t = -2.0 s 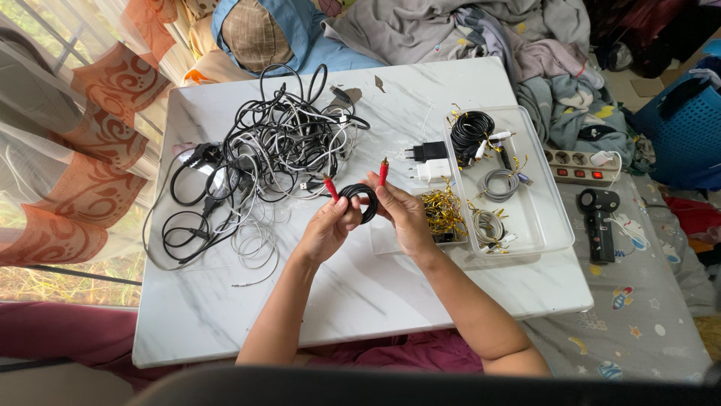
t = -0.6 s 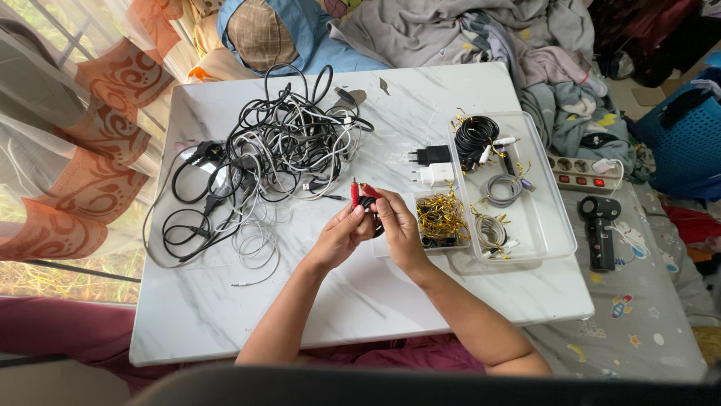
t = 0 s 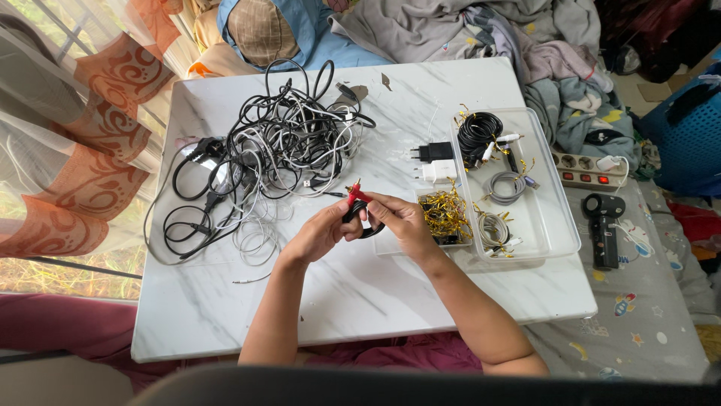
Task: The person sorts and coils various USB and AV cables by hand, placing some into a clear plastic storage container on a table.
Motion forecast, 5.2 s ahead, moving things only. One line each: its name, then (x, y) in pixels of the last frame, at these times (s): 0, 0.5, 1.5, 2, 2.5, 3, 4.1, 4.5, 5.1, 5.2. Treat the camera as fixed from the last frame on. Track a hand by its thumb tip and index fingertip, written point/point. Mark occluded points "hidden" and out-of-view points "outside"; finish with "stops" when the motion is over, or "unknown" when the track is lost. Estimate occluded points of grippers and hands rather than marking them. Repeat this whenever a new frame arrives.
black coiled cable with red RCA plugs: (363, 215) (363, 221) (355, 201) (365, 217) (366, 215) (377, 229) (362, 218) (366, 230) (367, 229) (367, 222)
left hand: (346, 200)/(361, 218) (355, 211)/(364, 232) (329, 188)/(350, 200) (349, 202)/(366, 219) (347, 198)/(358, 215) (371, 220)/(378, 231) (359, 208)/(357, 219) (354, 221)/(358, 231) (355, 221)/(370, 218) (357, 214)/(367, 214)
right hand: (372, 206)/(360, 196) (377, 208)/(372, 209) (393, 192)/(381, 182) (377, 207)/(368, 196) (369, 210)/(363, 182) (372, 212)/(369, 199) (371, 220)/(361, 187) (374, 234)/(353, 207) (367, 226)/(358, 213) (369, 217)/(363, 208)

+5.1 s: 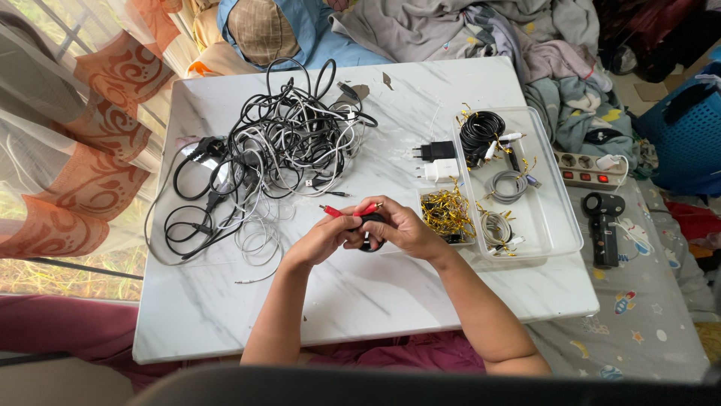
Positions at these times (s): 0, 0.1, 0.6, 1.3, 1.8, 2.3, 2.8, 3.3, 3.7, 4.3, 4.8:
black coiled cable with red RCA plugs: (368, 228) (368, 221) (370, 212) (375, 206) (437, 196) (423, 189) (422, 192) (423, 191) (422, 190) (427, 195) (434, 201)
gold twist tie: hidden hidden hidden hidden hidden hidden (474, 205) (470, 176) (487, 176) (454, 227) (447, 190)
left hand: (356, 220)/(372, 217) (359, 213)/(368, 213) (361, 203)/(353, 202) (367, 205)/(364, 192) (430, 192)/(432, 172) (414, 184)/(411, 166) (414, 187)/(412, 168) (416, 186)/(413, 168) (414, 186)/(412, 168) (422, 188)/(420, 170) (430, 197)/(431, 178)
right hand: (369, 225)/(360, 212) (371, 215)/(364, 206) (379, 205)/(377, 195) (384, 202)/(383, 189) (447, 189)/(446, 173) (476, 216)/(479, 207) (472, 213)/(474, 210) (487, 185)/(480, 192) (505, 182)/(496, 187) (464, 234)/(465, 229) (449, 207)/(448, 200)

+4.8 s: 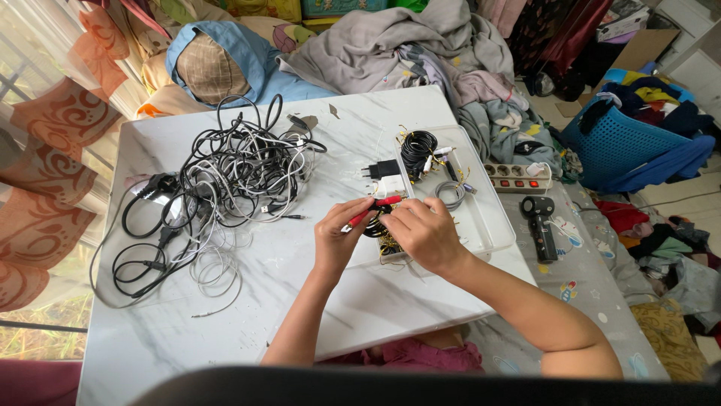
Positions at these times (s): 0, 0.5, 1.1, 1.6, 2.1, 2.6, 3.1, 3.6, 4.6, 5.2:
black coiled cable with red RCA plugs: (375, 219) (375, 221) (375, 221) (375, 224) (384, 236) (384, 241) (373, 225) (375, 222) (340, 220) (331, 204)
gold twist tie: (385, 208) (379, 189) (378, 198) (383, 199) hidden hidden hidden hidden (356, 224) (354, 214)
left hand: (372, 216)/(370, 198) (372, 217)/(371, 201) (374, 218)/(374, 201) (373, 218)/(373, 205) (382, 228)/(383, 218) (382, 236)/(384, 228) (380, 230)/(375, 208) (374, 243)/(347, 184) (338, 211)/(343, 193) (325, 198)/(325, 178)
right hand: (389, 223)/(387, 217) (391, 221)/(386, 212) (390, 221)/(389, 214) (391, 222)/(387, 214) (406, 226)/(384, 208) (405, 228)/(391, 220) (401, 220)/(399, 217) (391, 218)/(394, 217) (373, 217)/(369, 228) (357, 225)/(367, 204)

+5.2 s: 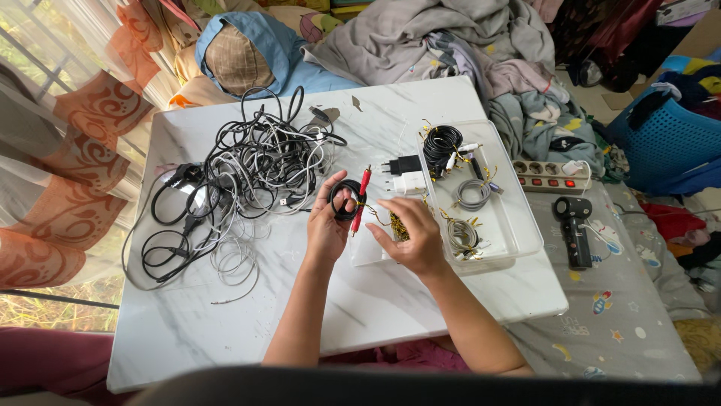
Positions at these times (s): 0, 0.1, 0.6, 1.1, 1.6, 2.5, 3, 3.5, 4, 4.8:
black coiled cable with red RCA plugs: (348, 200) (350, 201) (358, 219) (376, 214) (380, 217) (387, 220) (380, 178) (388, 181) (390, 185) (339, 183)
gold twist tie: (371, 210) (369, 208) (372, 229) (383, 228) hidden hidden (378, 191) (383, 192) (394, 196) (347, 196)
left hand: (342, 193)/(342, 173) (344, 194)/(344, 174) (358, 234)/(353, 178) (367, 219)/(363, 177) (377, 216)/(384, 187) (367, 217)/(389, 198) (357, 169)/(378, 169) (372, 165)/(384, 176) (382, 174)/(380, 152) (321, 182)/(315, 166)
right hand: (372, 222)/(382, 201) (373, 220)/(378, 205) (386, 228)/(381, 234) (387, 214)/(387, 192) (387, 214)/(386, 195) (401, 213)/(392, 198) (392, 177)/(384, 145) (393, 180)/(386, 157) (390, 170)/(383, 155) (412, 233)/(418, 228)

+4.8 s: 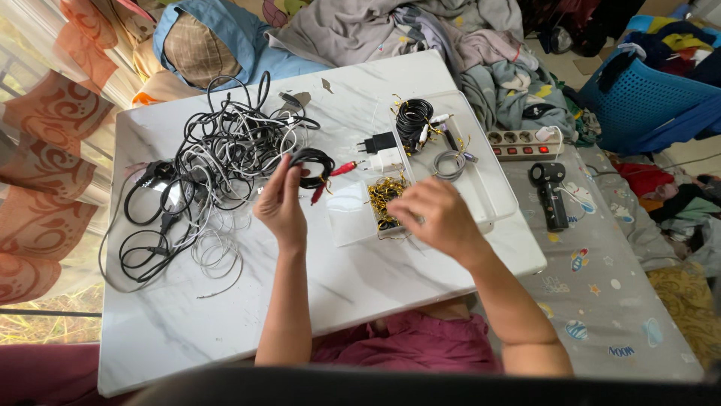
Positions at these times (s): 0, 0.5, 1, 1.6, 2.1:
black coiled cable with red RCA plugs: (313, 169) (327, 176) (329, 178) (334, 176) (352, 188)
gold twist tie: (323, 182) (336, 188) (336, 190) (339, 187) hidden
gold twist tie: hidden hidden (380, 182) (388, 191) (352, 183)
left hand: (295, 170)/(286, 154) (311, 177)/(304, 161) (314, 180)/(307, 163) (325, 181)/(315, 167) (341, 187)/(338, 172)
right hand: (391, 211)/(396, 205) (404, 210)/(401, 201) (387, 185)/(385, 177) (395, 200)/(393, 194) (351, 196)/(348, 186)

